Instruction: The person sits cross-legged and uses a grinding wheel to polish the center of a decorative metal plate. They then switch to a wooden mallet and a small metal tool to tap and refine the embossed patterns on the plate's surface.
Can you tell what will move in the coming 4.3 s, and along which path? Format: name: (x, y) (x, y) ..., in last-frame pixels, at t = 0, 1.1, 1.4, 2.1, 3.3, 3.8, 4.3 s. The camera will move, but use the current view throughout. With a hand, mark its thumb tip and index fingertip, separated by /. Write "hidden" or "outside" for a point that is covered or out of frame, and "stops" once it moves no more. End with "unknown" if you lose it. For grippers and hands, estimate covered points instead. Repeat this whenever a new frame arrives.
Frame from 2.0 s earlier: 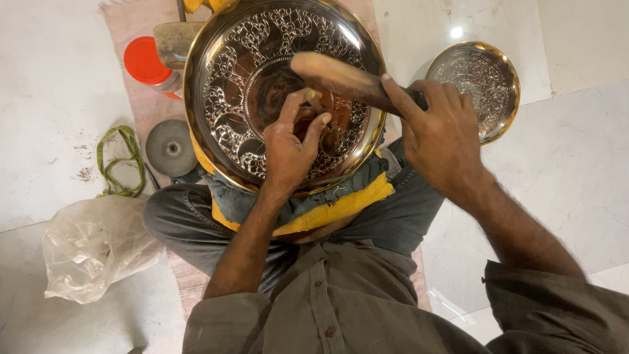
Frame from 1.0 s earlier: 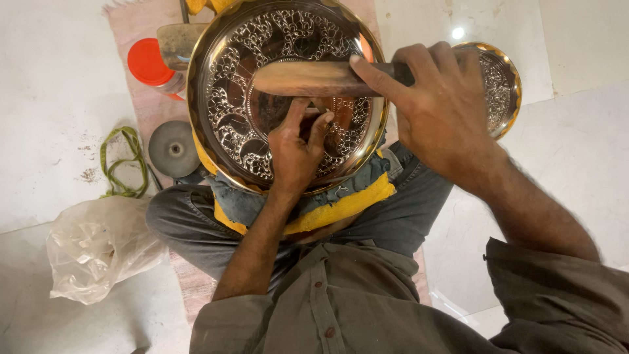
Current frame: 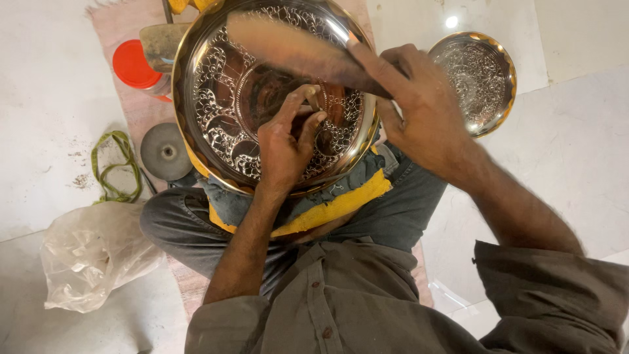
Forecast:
wooden mallet stick: (314, 55) (328, 71) (338, 49) (342, 84) (408, 72) (409, 55) (398, 62)
small metal chisel: (307, 108) (308, 108) (310, 109) (310, 109) (334, 104) stops
left hand: (322, 115)/(312, 86) (324, 117)/(318, 88) (324, 119)/(317, 88) (325, 119)/(320, 90) (351, 111)/(341, 83) (350, 111)/(342, 77) (353, 109)/(342, 79)
right hand: (385, 93)/(356, 53) (390, 92)/(363, 54) (387, 97)/(366, 51) (396, 104)/(374, 68) (462, 104)/(443, 69) (463, 71)/(436, 39) (435, 74)/(407, 40)

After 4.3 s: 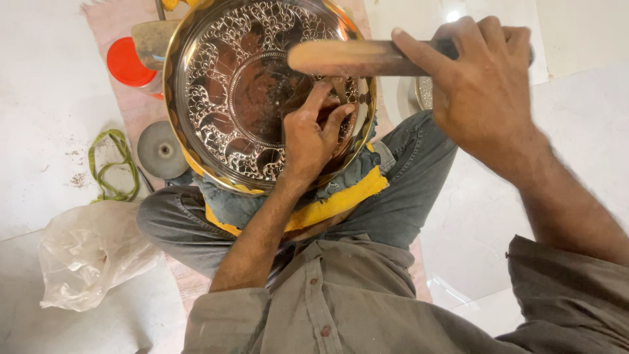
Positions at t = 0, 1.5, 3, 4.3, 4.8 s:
wooden mallet stick: (393, 58) (414, 45) (394, 65) (388, 89) (388, 92)
left hand: (349, 106)/(338, 75) (351, 112)/(346, 76) (353, 118)/(357, 81) (352, 125)/(365, 90) (352, 123)/(363, 91)
right hand: (431, 71)/(402, 36) (421, 88)/(414, 33) (418, 100)/(418, 55) (428, 115)/(425, 70) (426, 122)/(424, 73)

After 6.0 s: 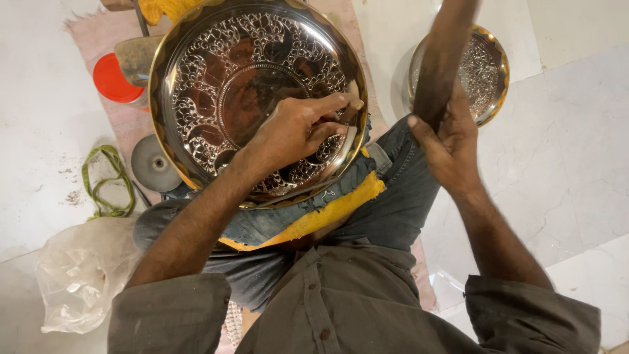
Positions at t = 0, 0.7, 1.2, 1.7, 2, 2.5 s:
wooden mallet stick: (442, 57) (383, 96) (426, 94) (464, 77) (414, 113) (387, 112)
left hand: (344, 132)/(353, 95) (346, 133)/(352, 107) (344, 133)/(358, 104) (345, 135)/(361, 109) stops
right hand: (412, 123)/(430, 76) (410, 132)/(417, 85) (414, 133)/(433, 87) (414, 135)/(429, 98) (412, 138)/(441, 95) (410, 145)/(423, 104)

